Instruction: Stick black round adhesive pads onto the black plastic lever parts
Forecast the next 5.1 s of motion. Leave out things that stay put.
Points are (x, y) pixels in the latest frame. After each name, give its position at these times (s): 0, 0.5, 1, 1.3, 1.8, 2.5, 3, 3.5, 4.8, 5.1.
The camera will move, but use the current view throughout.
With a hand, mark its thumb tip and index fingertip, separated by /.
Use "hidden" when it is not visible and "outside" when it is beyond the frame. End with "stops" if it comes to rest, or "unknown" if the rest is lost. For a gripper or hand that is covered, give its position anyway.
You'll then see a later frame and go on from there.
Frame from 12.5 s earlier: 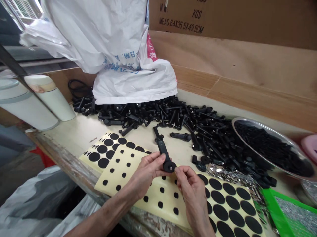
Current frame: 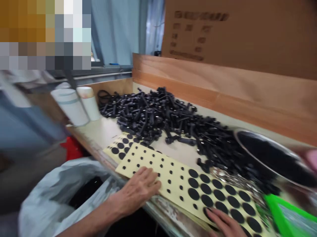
yellow sheet of black adhesive pads: (182, 184) (148, 164) (156, 171) (155, 176) (156, 178) (159, 179) stops
black plastic lever: (171, 139) (171, 139) (171, 139) (171, 139) (171, 139) (171, 139) (171, 139) (171, 139) (169, 156) (169, 157)
black round adhesive pad: (193, 173) (193, 173) (193, 173) (193, 173) (170, 163) (170, 166) (175, 160) (187, 164) (179, 162) (176, 162)
left hand: (159, 190)/(162, 186) (131, 175)/(128, 177) (172, 206)/(169, 185) (174, 196)/(172, 174) (174, 189)/(171, 168) (164, 169)/(167, 166) (170, 159)/(169, 165) (173, 147)/(174, 142) (172, 153)/(175, 158) (173, 153)/(174, 159)

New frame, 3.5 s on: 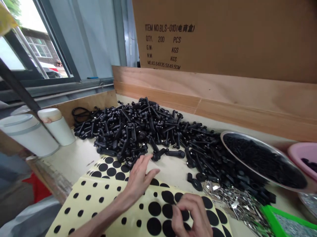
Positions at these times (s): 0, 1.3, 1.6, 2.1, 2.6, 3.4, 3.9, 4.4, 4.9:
black plastic lever: (158, 155) (154, 181) (155, 182) (155, 182) (155, 182) (152, 182) (141, 183) (33, 235) hidden
black round adhesive pad: (169, 200) (162, 194) (160, 194) (158, 192) (158, 193) (161, 191) (144, 198) hidden hidden
left hand: (157, 169)/(159, 162) (154, 182)/(158, 187) (155, 182)/(158, 188) (154, 183)/(157, 188) (153, 183)/(157, 188) (157, 190)/(157, 182) (138, 184)/(140, 180) (35, 205)/(33, 199) (155, 230)/(156, 207)
right hand: (180, 202)/(179, 211) (170, 194)/(169, 207) (167, 194)/(166, 207) (166, 193)/(165, 203) (165, 192)/(164, 202) (171, 197)/(167, 191) (159, 199)/(156, 201) (163, 200)/(161, 197) (161, 211)/(159, 210)

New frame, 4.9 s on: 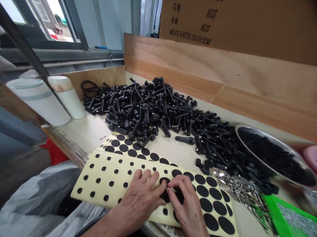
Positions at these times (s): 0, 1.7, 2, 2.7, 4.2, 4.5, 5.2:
black plastic lever: hidden hidden hidden hidden (136, 124) (170, 166) (165, 161)
black round adhesive pad: (165, 183) hidden hidden (165, 167) hidden hidden (190, 160)
open white woven sack: (54, 204) hidden hidden (65, 205) stops

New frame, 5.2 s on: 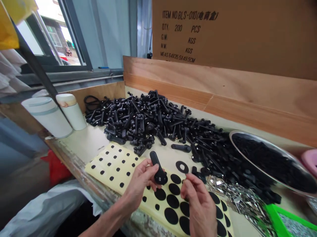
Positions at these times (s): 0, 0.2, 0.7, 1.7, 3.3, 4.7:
black round adhesive pad: (182, 167) (171, 178) (164, 179) (164, 179) hidden hidden
black round adhesive pad: (160, 194) (160, 194) (160, 194) (160, 194) (160, 194) (164, 189)
left hand: (159, 164)/(160, 168) (160, 165)/(159, 169) (162, 165)/(159, 169) (161, 165)/(160, 169) (76, 198)/(89, 186) (158, 187)/(157, 193)
right hand: (185, 181)/(185, 176) (180, 181)/(179, 191) (171, 181)/(170, 191) (170, 180)/(169, 189) (164, 191)/(164, 193) (174, 190)/(177, 179)

